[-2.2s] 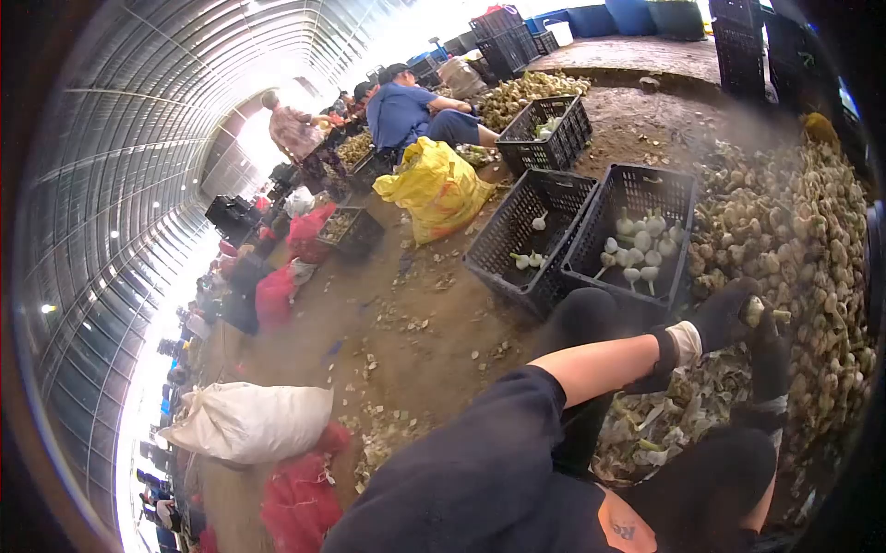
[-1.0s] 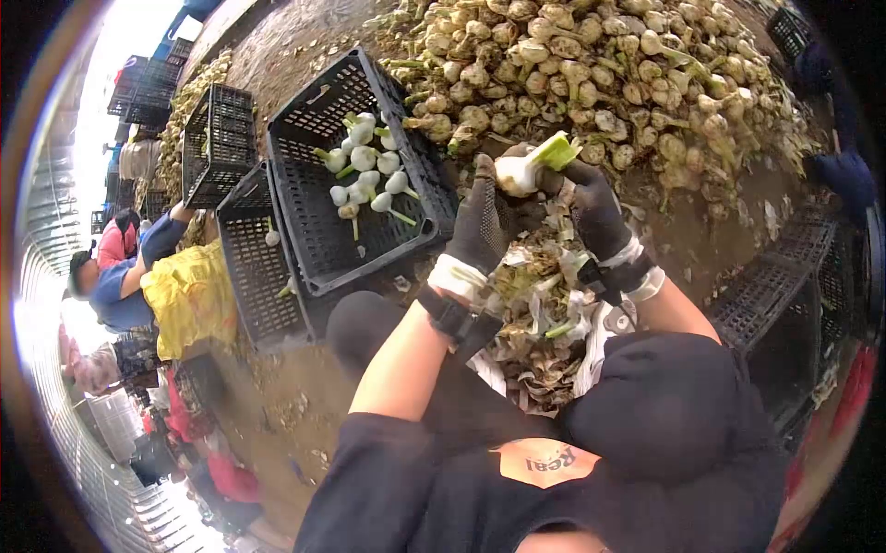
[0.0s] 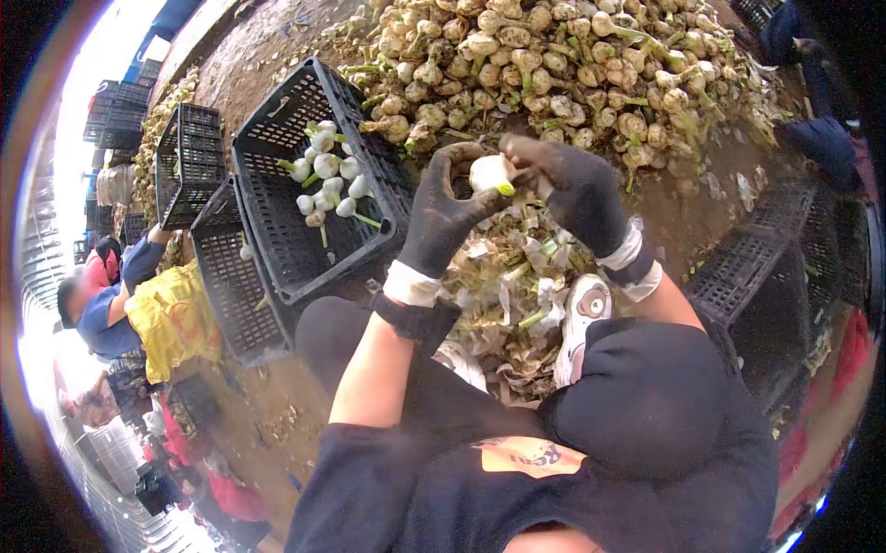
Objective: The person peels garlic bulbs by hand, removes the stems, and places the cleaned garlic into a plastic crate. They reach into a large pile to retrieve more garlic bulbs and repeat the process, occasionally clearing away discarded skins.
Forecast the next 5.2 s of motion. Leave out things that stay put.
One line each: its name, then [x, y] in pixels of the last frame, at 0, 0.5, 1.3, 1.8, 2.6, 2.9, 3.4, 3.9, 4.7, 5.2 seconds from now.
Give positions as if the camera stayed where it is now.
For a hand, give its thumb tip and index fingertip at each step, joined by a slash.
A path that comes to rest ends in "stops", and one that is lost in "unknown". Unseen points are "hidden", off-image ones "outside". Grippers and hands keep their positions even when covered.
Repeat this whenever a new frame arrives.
garlic bulb with green stem: [489, 174] [469, 187] [310, 174] hidden hidden hidden hidden hidden hidden hidden
garlic bulb with long green stem: hidden [545, 139] [545, 139] [544, 155] [481, 179] [488, 181] [485, 187] [484, 176] [489, 186] [476, 180]
left hand: [502, 194]/[478, 152] [481, 176]/[473, 143] [298, 159]/[311, 143] [389, 151]/[405, 132] [503, 205]/[478, 153] [504, 208]/[480, 154] [446, 164]/[491, 179] [495, 180]/[495, 178] [475, 182]/[496, 167] [443, 175]/[462, 151]
right hand: [532, 172]/[508, 143] [496, 178]/[497, 169] [492, 208]/[490, 197] [551, 178]/[554, 162] [497, 178]/[487, 173] [494, 184]/[486, 182] [508, 196]/[507, 187] [511, 187]/[514, 180] [530, 175]/[528, 170] [506, 206]/[498, 190]

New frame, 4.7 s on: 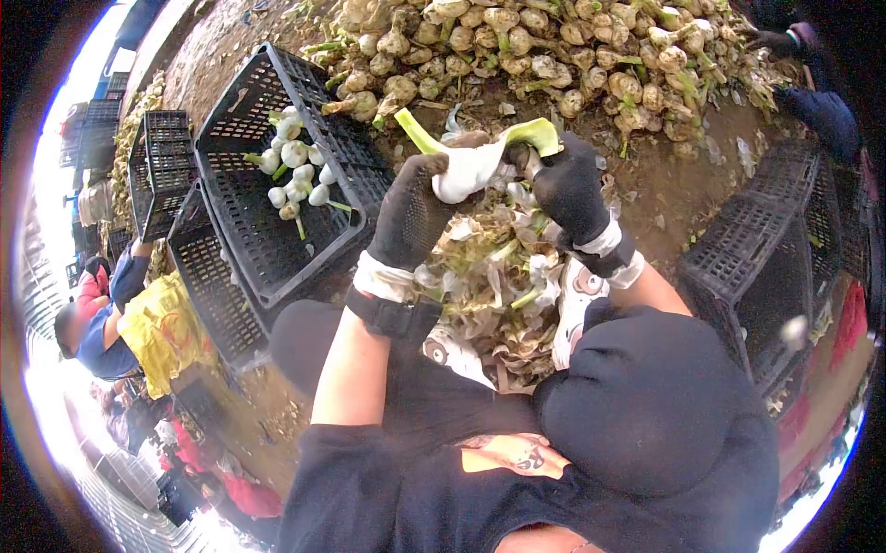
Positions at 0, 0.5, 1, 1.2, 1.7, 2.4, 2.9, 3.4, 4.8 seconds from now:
garlic bulb with long green stem: [461, 170] [444, 165] [462, 164] [459, 169] [417, 168] [260, 168] hidden hidden hidden
left hand: [446, 165]/[472, 142] [409, 158]/[430, 126] [469, 170]/[467, 138] [465, 172]/[468, 142] [385, 146]/[425, 115] [236, 169]/[262, 134] [387, 160]/[371, 131] [455, 175]/[420, 124] [438, 156]/[436, 148]
right hand: [513, 148]/[510, 142] [487, 186]/[476, 168] [481, 182]/[471, 167] [483, 180]/[481, 169] [451, 196]/[449, 162] [494, 194]/[483, 181] [440, 154]/[432, 145] [450, 153]/[442, 150] [468, 162]/[465, 155]

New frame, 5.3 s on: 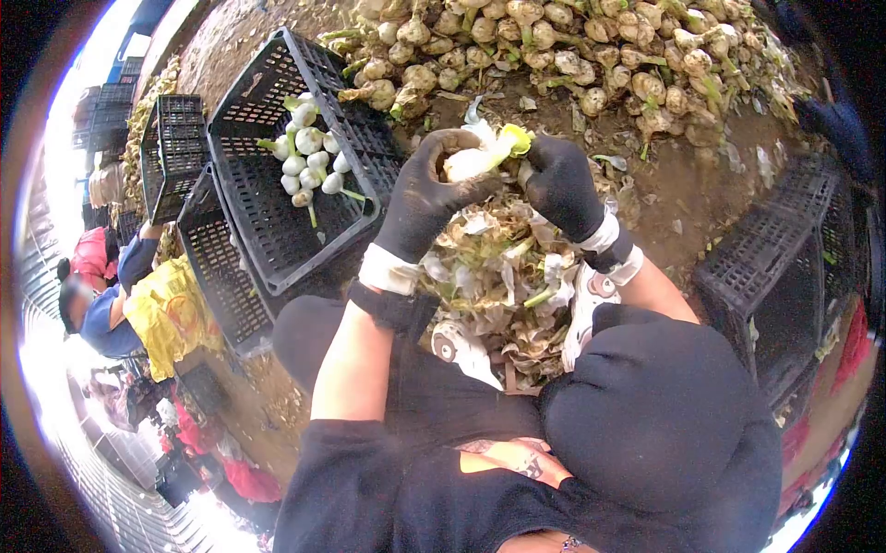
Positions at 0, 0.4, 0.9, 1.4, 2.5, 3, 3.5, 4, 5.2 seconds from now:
garlic bulb with split cloves: [467, 165] [496, 170] [536, 164] [789, 423] hidden hidden hidden hidden hidden
large garlic bulb with green stem: hidden hidden hidden hidden hidden hidden [531, 138] [503, 113] [500, 117]
left hand: [490, 181]/[467, 142] [484, 168]/[498, 147] [551, 178]/[527, 137] [666, 217]/[666, 168] [542, 217]/[545, 190] [512, 166]/[503, 150] [529, 156]/[516, 107] [517, 143]/[486, 80] [518, 126]/[492, 84]
right hand: [511, 163]/[507, 152] [529, 147]/[526, 135] [569, 188]/[577, 157] [783, 428]/[792, 414] [615, 231]/[581, 214] [581, 107]/[588, 101] [549, 122]/[548, 118] [523, 97]/[507, 101] [519, 138]/[513, 124]

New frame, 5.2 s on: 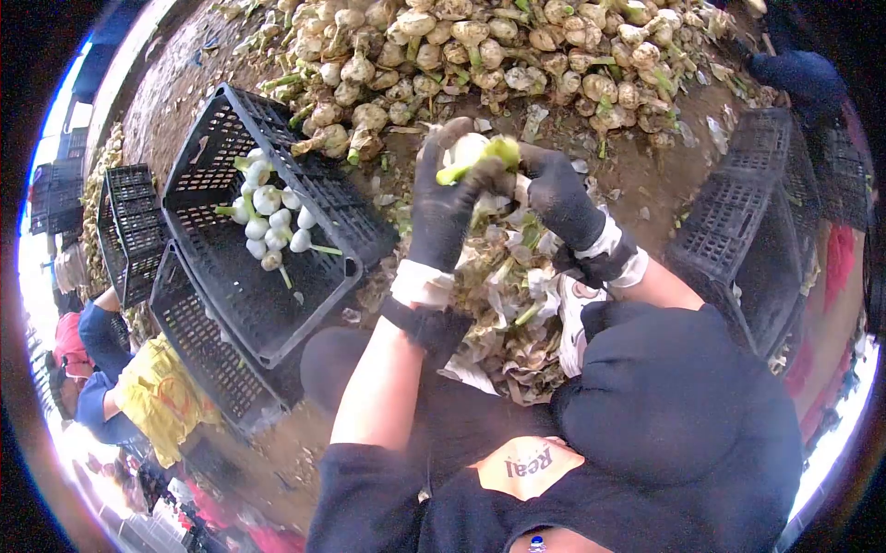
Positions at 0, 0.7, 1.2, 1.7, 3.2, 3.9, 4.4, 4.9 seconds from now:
large garlic bulb with green stem: [472, 153] [468, 165] [476, 182] [478, 165] [454, 196] [467, 199] [463, 184] [468, 191]
left hand: [495, 163]/[459, 121] [461, 158]/[438, 103] [491, 171]/[470, 114] [498, 182]/[471, 116] [418, 163]/[426, 101] [460, 169]/[449, 109] [460, 153]/[434, 104] [465, 162]/[434, 115]
right hand: [493, 171]/[484, 157] [496, 156]/[480, 120] [505, 169]/[509, 160] [502, 158]/[489, 140] [500, 185]/[490, 152] [496, 176]/[496, 175] [496, 171]/[489, 175] [500, 188]/[504, 179]

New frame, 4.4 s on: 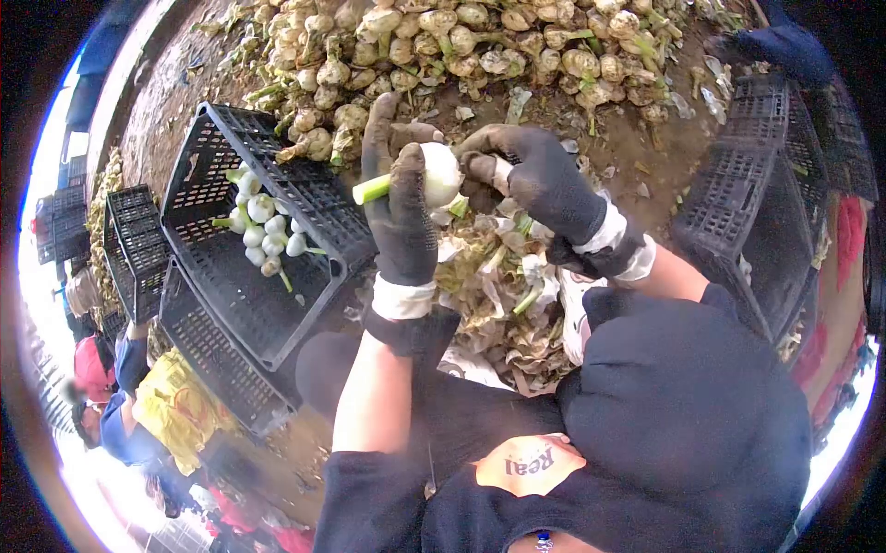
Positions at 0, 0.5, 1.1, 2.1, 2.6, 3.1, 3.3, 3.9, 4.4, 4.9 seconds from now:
large garlic bulb with green stem: [435, 176] [441, 182] [431, 163] [390, 188] [302, 274] stops
garlic bulb with pale stem: hidden hidden hidden hidden hidden [449, 156] [443, 156] [418, 157] [458, 161] [462, 149]
left hand: [413, 146]/[387, 99] [422, 154]/[389, 110] [394, 147]/[378, 119] [338, 159]/[321, 133] [382, 154]/[335, 116] [468, 159]/[425, 106] [450, 170]/[411, 109] [451, 167]/[379, 95] [489, 174]/[436, 100] [480, 166]/[429, 109]
right hand: [458, 159]/[456, 164] [473, 176]/[478, 166] [446, 164]/[438, 161] [484, 165]/[474, 144] [494, 75]/[487, 56] [454, 147]/[444, 118] [454, 157]/[439, 138] [511, 131]/[501, 114] [468, 146]/[445, 144] [480, 149]/[463, 140]

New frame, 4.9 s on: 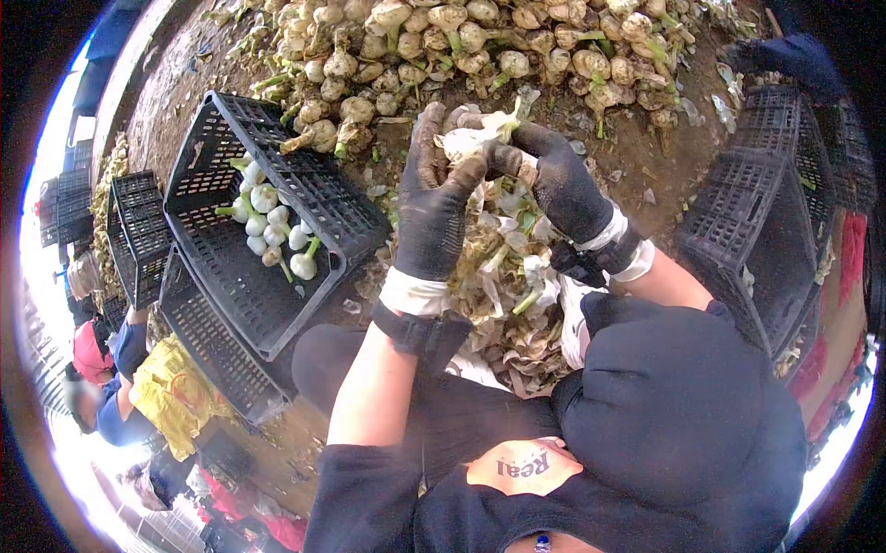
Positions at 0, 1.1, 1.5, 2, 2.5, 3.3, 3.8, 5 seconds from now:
garlic bulb with pale stem: [465, 147] [467, 159] [488, 174] [468, 164] [419, 162] [272, 203] hidden hidden
garlic bulb with short stem: hidden hidden hidden hidden hidden hidden [481, 114] [444, 165]
left hand: [483, 164]/[435, 105] [501, 170]/[453, 127] [495, 194]/[469, 142] [463, 187]/[443, 141] [399, 160]/[410, 124] [235, 221]/[252, 186] [360, 197]/[347, 156] [393, 154]/[434, 138]
right hand: [484, 147]/[467, 137] [507, 157]/[495, 133] [514, 134]/[505, 118] [483, 151]/[487, 141] [475, 181]/[470, 143] [468, 137]/[458, 119] [498, 95]/[492, 85] [474, 160]/[464, 154]

